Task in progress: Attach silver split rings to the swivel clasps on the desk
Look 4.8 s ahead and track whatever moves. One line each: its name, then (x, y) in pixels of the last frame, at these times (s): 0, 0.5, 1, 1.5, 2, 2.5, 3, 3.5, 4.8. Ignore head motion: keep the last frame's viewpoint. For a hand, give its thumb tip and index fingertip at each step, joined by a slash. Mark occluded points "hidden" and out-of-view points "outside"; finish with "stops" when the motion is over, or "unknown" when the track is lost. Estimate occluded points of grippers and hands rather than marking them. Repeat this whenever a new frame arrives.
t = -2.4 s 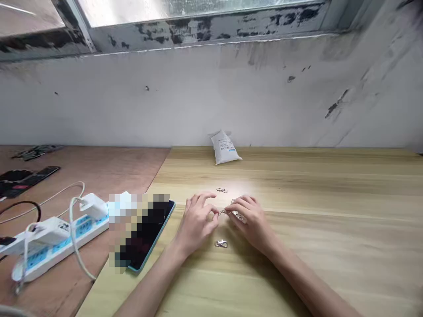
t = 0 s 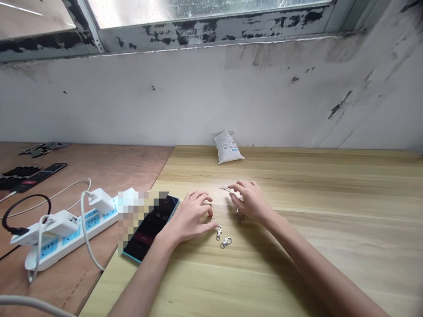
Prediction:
silver swivel clasp: (225, 188) (221, 195) (231, 212) stops
left hand: (216, 224)/(211, 220) (210, 213)/(208, 215) (223, 212)/(228, 208) (225, 213)/(230, 210) (227, 217)/(229, 218) (227, 216)/(232, 217) (224, 213)/(227, 214) (221, 208)/(222, 210) (226, 214)/(230, 214)
right hand: (232, 192)/(228, 190) (228, 196)/(227, 201) (228, 212)/(233, 213) (230, 211)/(226, 207) (228, 211)/(225, 207) (229, 211)/(226, 207) (227, 215)/(219, 212) (229, 214)/(224, 219) (231, 210)/(230, 221)

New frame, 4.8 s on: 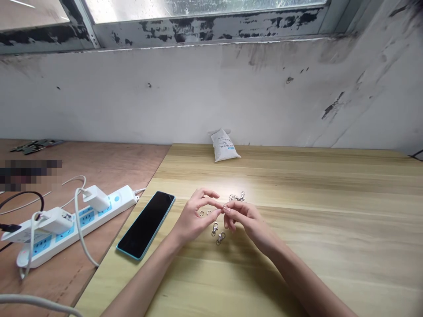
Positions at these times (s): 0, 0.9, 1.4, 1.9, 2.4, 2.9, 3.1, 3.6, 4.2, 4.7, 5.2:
silver swivel clasp: (223, 209) (226, 211) (223, 208) (220, 206) (220, 209) (218, 210) (220, 211) (219, 210) (222, 215) (217, 219) (216, 220)
left hand: (220, 210)/(225, 210) (221, 212)/(226, 211) (222, 213)/(223, 217) (216, 207)/(216, 211) (217, 208)/(218, 213) (213, 205)/(216, 208) (214, 206)/(216, 208) (214, 209)/(216, 212) (214, 206)/(218, 208) (203, 211)/(204, 216) (132, 250)/(124, 242)
right hand: (225, 206)/(224, 217) (225, 212)/(227, 224) (223, 209)/(225, 223) (220, 214)/(219, 226) (220, 213)/(220, 219) (220, 211)/(218, 220) (223, 210)/(223, 221) (220, 214)/(220, 204) (222, 214)/(225, 224) (221, 220)/(218, 222) (220, 221)/(218, 223)

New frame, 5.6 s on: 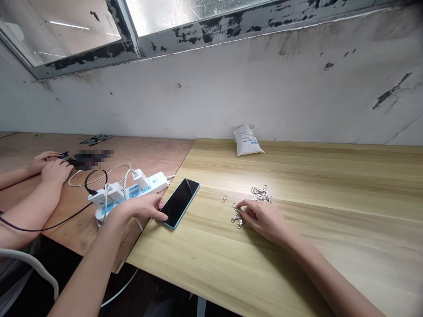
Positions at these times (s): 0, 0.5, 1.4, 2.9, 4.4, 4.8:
silver swivel clasp: hidden hidden hidden (254, 204) (250, 193) (245, 195)
left hand: (167, 219)/(159, 209) (167, 219)/(162, 204) (167, 218)/(163, 205) (233, 194)/(233, 192) (248, 201)/(247, 198) (242, 197)/(244, 194)
right hand: (242, 209)/(239, 210) (242, 210)/(239, 211) (242, 210)/(239, 211) (260, 205)/(256, 204) (247, 194)/(249, 200) (248, 194)/(246, 194)

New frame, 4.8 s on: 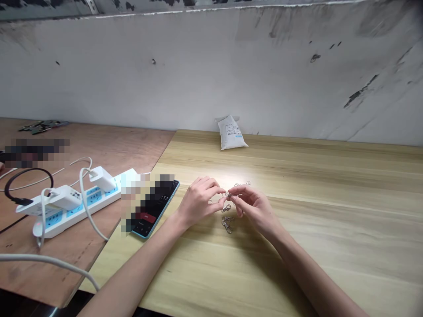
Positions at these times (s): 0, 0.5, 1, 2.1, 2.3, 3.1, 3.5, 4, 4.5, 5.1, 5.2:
left hand: (225, 196)/(227, 193) (224, 195)/(226, 195) (222, 194)/(226, 195) (229, 196)/(227, 201) (229, 195)/(229, 200) (227, 196)/(226, 201) (223, 193)/(225, 194) (219, 192)/(219, 196) stops
right hand: (231, 195)/(229, 194) (233, 194)/(232, 192) (228, 198)/(224, 195) (234, 199)/(228, 202) (234, 199)/(228, 201) (232, 199)/(227, 201) (231, 196)/(229, 194) (232, 194)/(232, 183) (231, 196)/(228, 199) (227, 200)/(224, 203) (226, 199)/(222, 204)

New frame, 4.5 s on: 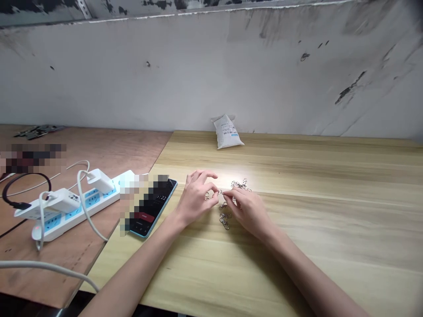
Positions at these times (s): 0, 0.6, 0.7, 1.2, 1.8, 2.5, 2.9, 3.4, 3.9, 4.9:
silver swivel clasp: (221, 193) (219, 194) (219, 194) (216, 203) (219, 208) stops
silver swivel clasp: hidden hidden hidden hidden (232, 198) (226, 204) (227, 197) (226, 197) (221, 196) (233, 208)
left hand: (216, 192)/(217, 195) (216, 193)/(217, 196) (216, 192)/(217, 195) (203, 193)/(204, 197) (217, 218)/(214, 214) (224, 204)/(223, 204) (225, 197)/(228, 198) (224, 195)/(227, 196) (219, 193)/(221, 196) (204, 192)/(204, 196)
right hand: (228, 194)/(224, 197) (223, 198)/(220, 201) (222, 197)/(219, 202) (221, 201)/(219, 206) (235, 196)/(233, 198) (231, 200)/(231, 202) (230, 197)/(230, 199) (228, 197)/(226, 199) (227, 196)/(224, 196) (231, 198)/(232, 203)

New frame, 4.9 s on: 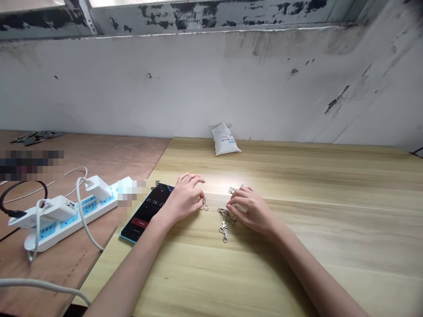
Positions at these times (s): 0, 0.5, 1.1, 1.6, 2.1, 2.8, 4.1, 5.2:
silver swivel clasp: hidden (236, 200) (229, 202) (225, 200) (224, 200) (222, 204) (222, 196) (221, 201)
left hand: (202, 198)/(202, 202) (205, 203)/(205, 204) (222, 207)/(221, 209) (223, 203)/(226, 202) (221, 201)/(225, 200) (217, 202)/(221, 206) (219, 199)/(224, 198) (217, 201)/(219, 204)
right hand: (229, 204)/(229, 209) (240, 200)/(237, 201) (232, 203)/(233, 205) (227, 202)/(225, 199) (225, 203)/(222, 195) (226, 202)/(220, 193) (222, 199)/(218, 198) (226, 203)/(221, 206)

